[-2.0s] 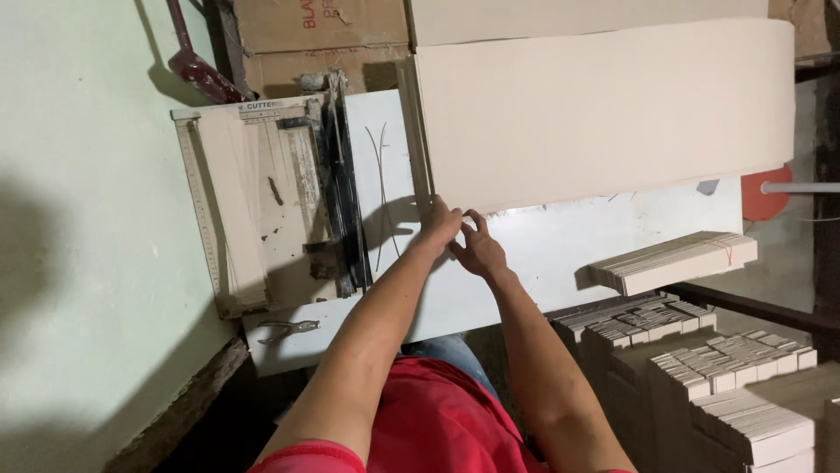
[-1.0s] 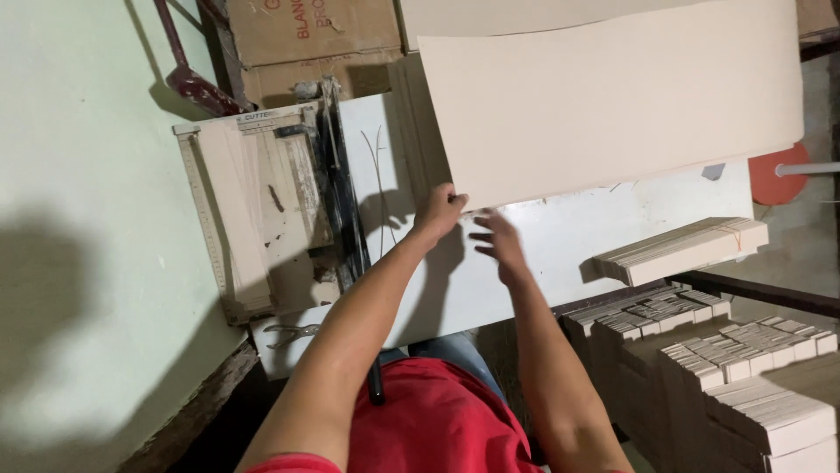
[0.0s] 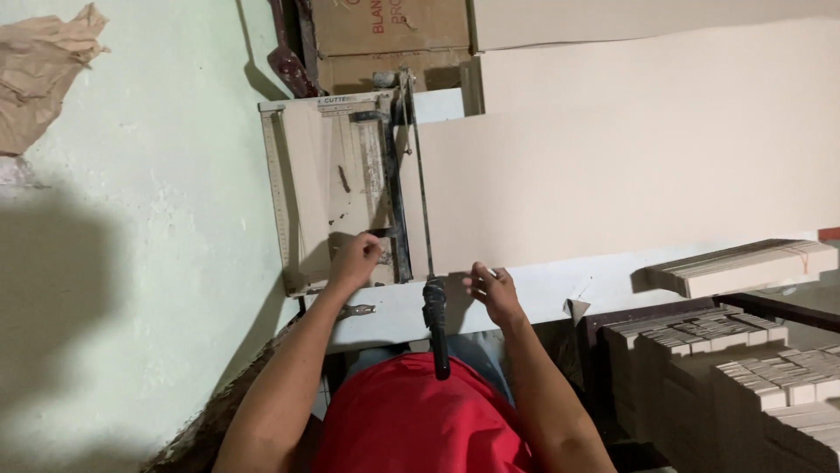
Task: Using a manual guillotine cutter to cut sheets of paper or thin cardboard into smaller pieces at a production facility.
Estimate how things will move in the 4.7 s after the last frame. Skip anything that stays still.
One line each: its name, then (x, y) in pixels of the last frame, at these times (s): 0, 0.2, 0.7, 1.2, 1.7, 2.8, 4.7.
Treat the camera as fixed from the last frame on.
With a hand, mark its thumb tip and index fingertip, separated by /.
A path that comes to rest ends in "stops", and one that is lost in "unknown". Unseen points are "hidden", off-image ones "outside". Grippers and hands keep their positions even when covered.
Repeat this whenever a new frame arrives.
large beige cardboard sheet: (623, 177) (612, 170) (596, 161) (590, 156) (590, 156) (610, 173) (627, 160)
narrow cardboard strip: hidden hidden hidden hidden (407, 176) (303, 174) (307, 172)
left hand: (381, 248)/(381, 243) (389, 245)/(386, 235) (414, 223)/(407, 178) (407, 228)/(399, 176) (407, 228)/(404, 175) (328, 210)/(296, 167) (402, 219)/(411, 214)
right hand: (475, 262)/(477, 269) (470, 253)/(470, 260) (468, 246)/(463, 254) (448, 251)/(453, 257) (419, 310)/(438, 277) (498, 256)/(497, 269) (445, 286)/(455, 266)

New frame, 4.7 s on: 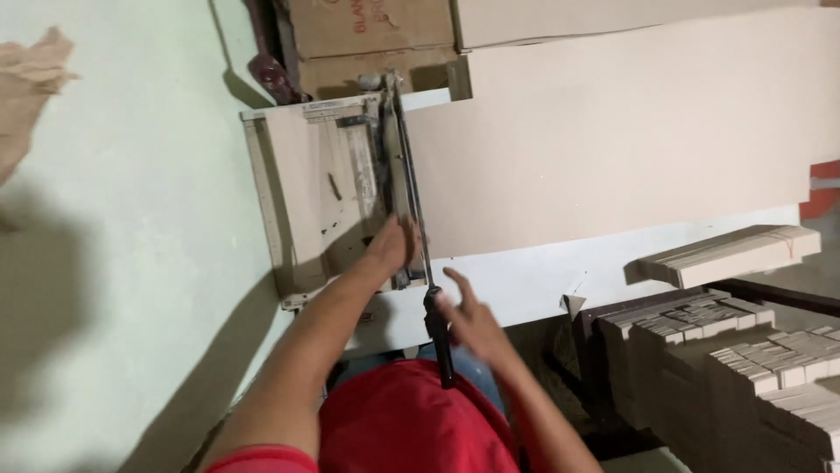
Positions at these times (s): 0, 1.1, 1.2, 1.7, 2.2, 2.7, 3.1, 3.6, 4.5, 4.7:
large beige cardboard sheet: (614, 162) (589, 168) (595, 165) (595, 165) (595, 165) (607, 178) (574, 170) (582, 166) stops
narrow cardboard strip: (399, 184) (290, 185) (290, 185) (290, 185) (290, 185) hidden hidden hidden hidden hidden
narrow cardboard strip: hidden hidden hidden (395, 181) (397, 194) (291, 185) stops
narrow cardboard strip: hidden hidden hidden hidden hidden hidden hidden hidden (396, 187) (368, 196)
left hand: (390, 227)/(399, 221) (407, 247)/(393, 194) (402, 250)/(390, 194) (400, 248)/(392, 195) (409, 254)/(398, 264) (332, 253)/(330, 241) (403, 244)/(392, 196) (398, 249)/(383, 205) (409, 247)/(410, 237) (404, 268)/(395, 270)
right hand: (439, 297)/(448, 274) (479, 246)/(479, 258) (471, 248)/(471, 264) (424, 324)/(432, 286) (466, 273)/(455, 273) (516, 254)/(518, 267) (482, 250)/(480, 255) (405, 332)/(429, 283) (434, 303)/(441, 270) (478, 268)/(468, 268)

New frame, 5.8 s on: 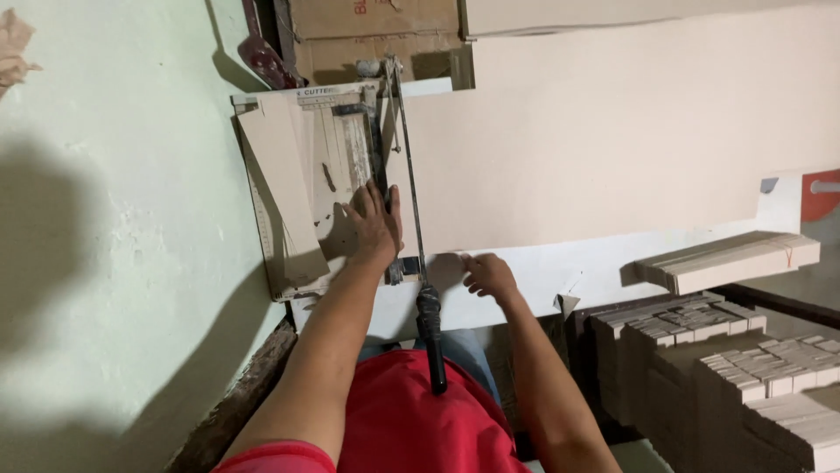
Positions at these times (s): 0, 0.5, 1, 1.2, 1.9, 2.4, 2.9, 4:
large beige cardboard sheet: (575, 166) (585, 166) (585, 166) (585, 166) (589, 184) (570, 164) stops
narrow cardboard strip: hidden (396, 171) (402, 191) (329, 180) (290, 171) stops
left hand: (402, 247)/(395, 192) (400, 246)/(395, 190) (394, 222)/(406, 221) (375, 267)/(372, 266) (314, 203)/(274, 161) (408, 236)/(394, 181) (394, 240)/(393, 179) (409, 255)/(401, 264)
right hand: (461, 254)/(460, 268) (419, 323)/(432, 283) (447, 302)/(443, 282) (457, 292)/(461, 282) (523, 259)/(523, 267) (488, 245)/(487, 247) (400, 327)/(431, 275) (498, 255)/(496, 259)

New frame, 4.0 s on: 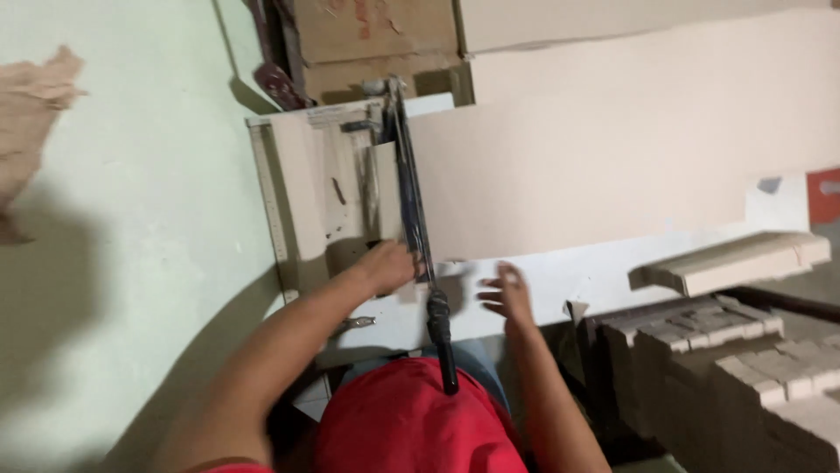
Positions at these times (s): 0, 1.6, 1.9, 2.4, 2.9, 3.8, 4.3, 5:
large beige cardboard sheet: (577, 173) (577, 173) (577, 173) (577, 173) (583, 172) (556, 188) (559, 176) (559, 176)
narrow cardboard strip: (390, 204) (300, 185) (300, 185) (300, 185) (300, 185) hidden hidden hidden
narrow cardboard strip: hidden hidden (405, 182) (405, 182) (366, 191) (299, 189) stops
left hand: (416, 264)/(409, 272) (425, 257)/(398, 198) (408, 252)/(401, 197) (412, 249)/(402, 196) (396, 271)/(390, 278) (382, 249)/(389, 229) (411, 253)/(399, 197) (412, 252)/(401, 197)
right hand: (502, 260)/(501, 265) (430, 292)/(443, 271) (427, 322)/(437, 286) (426, 325)/(441, 286) (508, 258)/(513, 264) (494, 264)/(492, 272) (458, 269)/(461, 272) (433, 323)/(440, 285)

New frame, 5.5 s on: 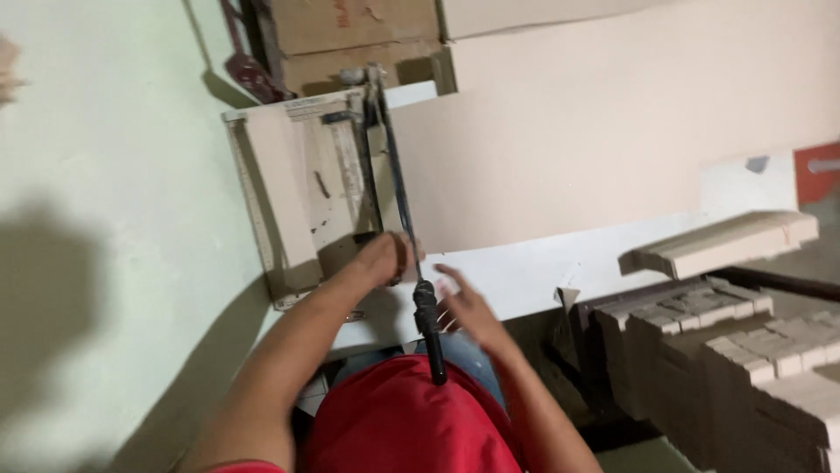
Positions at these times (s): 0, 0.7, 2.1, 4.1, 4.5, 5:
large beige cardboard sheet: (546, 162) (539, 183) (530, 159) stops
narrow cardboard strip: (387, 197) (279, 174) (280, 185) hidden hidden hidden
narrow cardboard strip: hidden hidden (390, 193) (282, 183) (282, 183) hidden
narrow cardboard strip: hidden hidden hidden (394, 179) (328, 187) (267, 183)
left hand: (401, 238)/(411, 244) (347, 244)/(346, 230) (401, 224)/(410, 221) (386, 205)/(399, 202) (368, 269)/(365, 270) (310, 238)/(294, 212)
right hand: (439, 284)/(439, 269) (487, 258)/(490, 265) (443, 290)/(443, 272) (420, 293)/(436, 264) (404, 235)/(399, 235) (449, 246)/(449, 249)

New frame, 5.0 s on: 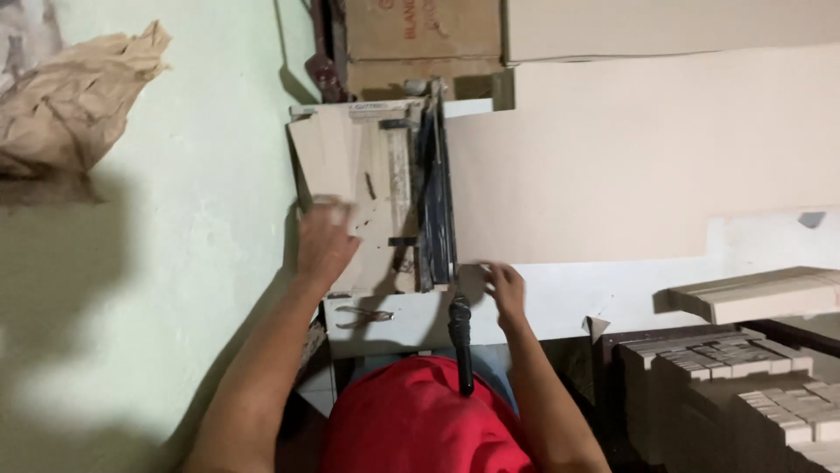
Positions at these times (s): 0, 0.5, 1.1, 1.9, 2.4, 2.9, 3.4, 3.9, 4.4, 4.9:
large beige cardboard sheet: (580, 184) (584, 193) (556, 191) (566, 192) (566, 192) (566, 192) (582, 192) (754, 223) (616, 197) (616, 208)
narrow cardboard strip: hidden hidden hidden (437, 184) (433, 196) (343, 183) (334, 179) (340, 184) stops
left hand: (361, 234)/(349, 207) (354, 218)/(325, 181) (441, 247)/(434, 196) (434, 253)/(431, 199) (446, 266)/(453, 224) (382, 256)/(375, 247) (347, 227)/(322, 192) (380, 245)/(344, 208) (379, 308)/(356, 272) (387, 305)/(379, 269)
right hand: (489, 259)/(488, 262) (567, 258)/(571, 271) (526, 262)/(524, 263) (448, 323)/(463, 289) (450, 327)/(477, 287) (532, 286)/(539, 285) (597, 261)/(614, 260) outside (663, 166)/(682, 149) (566, 270)/(570, 280)

